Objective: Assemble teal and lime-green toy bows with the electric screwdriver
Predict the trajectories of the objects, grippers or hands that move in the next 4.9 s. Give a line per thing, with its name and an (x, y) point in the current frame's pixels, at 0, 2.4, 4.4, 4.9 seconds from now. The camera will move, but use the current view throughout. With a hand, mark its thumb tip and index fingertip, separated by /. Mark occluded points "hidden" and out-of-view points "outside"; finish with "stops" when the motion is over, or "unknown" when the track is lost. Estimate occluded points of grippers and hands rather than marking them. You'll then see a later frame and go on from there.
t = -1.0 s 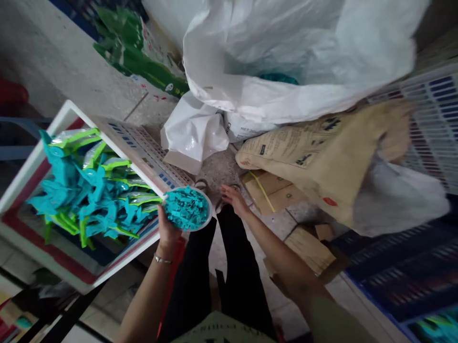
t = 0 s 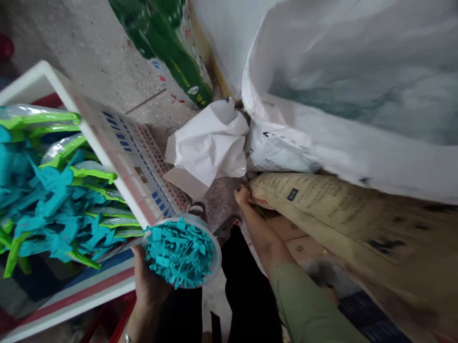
clear tub of small teal parts: (182, 252) outside hidden hidden
left hand: (128, 243)/(153, 228) outside unknown
right hand: (232, 184)/(234, 181) (236, 152)/(233, 161) unknown

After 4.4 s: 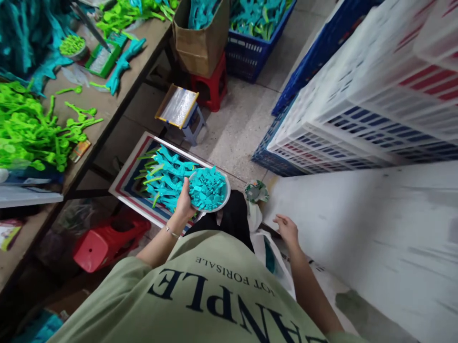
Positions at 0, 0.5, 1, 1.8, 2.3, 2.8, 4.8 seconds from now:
clear tub of small teal parts: (209, 190) (222, 127) (202, 98) (170, 38) (164, 7) (140, 7) (90, 42)
left hand: (187, 176)/(198, 173) (200, 120)/(210, 119) (180, 97)/(189, 96) (153, 47)/(162, 47) (142, 42)/(148, 51) (102, 88)/(101, 97) (104, 107)/(102, 115)
right hand: (274, 215)/(273, 215) (279, 181)/(280, 185) unknown

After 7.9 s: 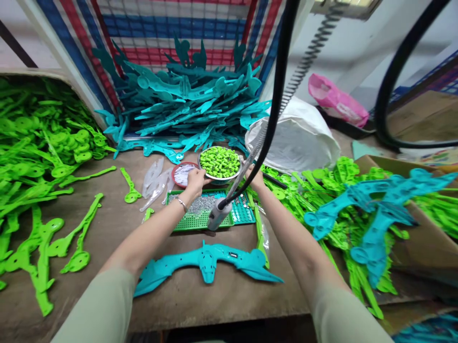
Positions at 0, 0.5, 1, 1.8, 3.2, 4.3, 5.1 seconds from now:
teal and lime-green toy bow: (208, 259) (208, 259) (208, 259) (208, 259) (217, 258) (211, 257) (205, 259)
left hand: (209, 166)/(201, 172) (214, 172)/(206, 177) (194, 172)/(189, 177) (162, 310)/(161, 318) (234, 254)/(237, 257) (233, 252)/(238, 256) (234, 276)/(237, 264)
right hand: (242, 165)/(241, 168) (244, 170)/(241, 176) (243, 195)/(246, 188) (225, 285)/(220, 275) (273, 268)/(271, 260) (266, 264)/(261, 259) (256, 252)/(259, 241)

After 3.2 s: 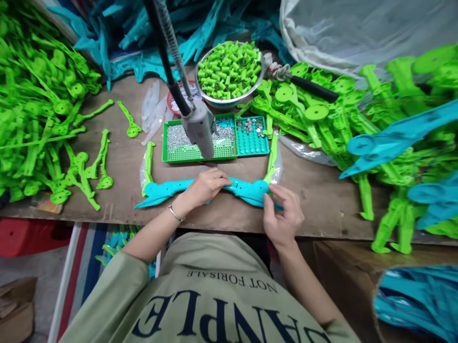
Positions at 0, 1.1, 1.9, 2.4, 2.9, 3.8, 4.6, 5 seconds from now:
grey electric screwdriver: (200, 127) (200, 127) (200, 127) (221, 117) (239, 113) (234, 112) (242, 175) (234, 161)
teal and lime-green toy bow: (213, 186) (210, 185) (204, 187) (208, 189) (208, 191) (210, 192) stops
left hand: (227, 182)/(232, 185) (228, 181)/(234, 185) (225, 200)/(231, 192) (225, 203)/(231, 191) (226, 204)/(230, 192) (231, 208)/(235, 192) stops
right hand: (267, 195)/(266, 189) (261, 192)/(258, 187) (250, 181)/(257, 171) (203, 144)/(205, 124) (211, 122)/(220, 117) (211, 124)/(216, 119) (216, 178)/(220, 171) (208, 183)/(211, 175)

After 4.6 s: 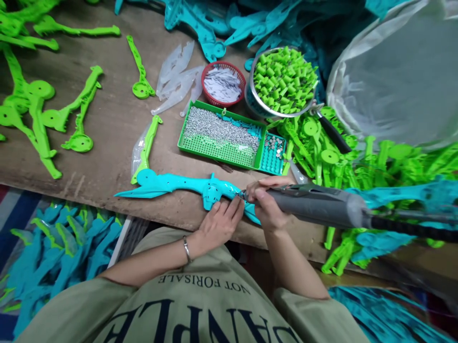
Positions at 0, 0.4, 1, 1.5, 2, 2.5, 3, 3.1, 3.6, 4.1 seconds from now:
grey electric screwdriver: (311, 204) (296, 184) (317, 139) (312, 135) (372, 214) (335, 212) (337, 192) (364, 166) (307, 132) (419, 187)
right hand: (257, 190)/(263, 184) (243, 192)/(244, 183) (272, 133)/(277, 130) (270, 130)/(276, 128) (299, 199)/(304, 189) (275, 199)/(281, 194) (273, 190)/(275, 180) (289, 163)/(296, 153) (266, 130)/(273, 127) (328, 168)/(327, 163)

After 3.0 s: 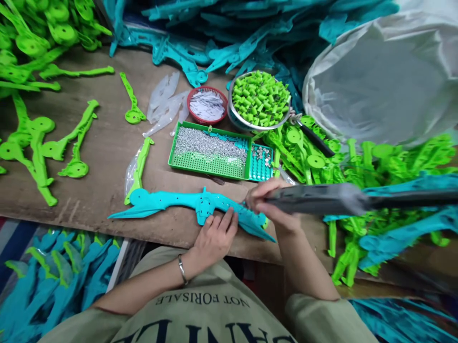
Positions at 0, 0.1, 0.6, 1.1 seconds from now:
grey electric screwdriver: (311, 200) (329, 175) (284, 144) (376, 192)
right hand: (257, 201)/(259, 191) (268, 174)/(274, 165) (248, 144)/(254, 141) (301, 178)/(302, 173)

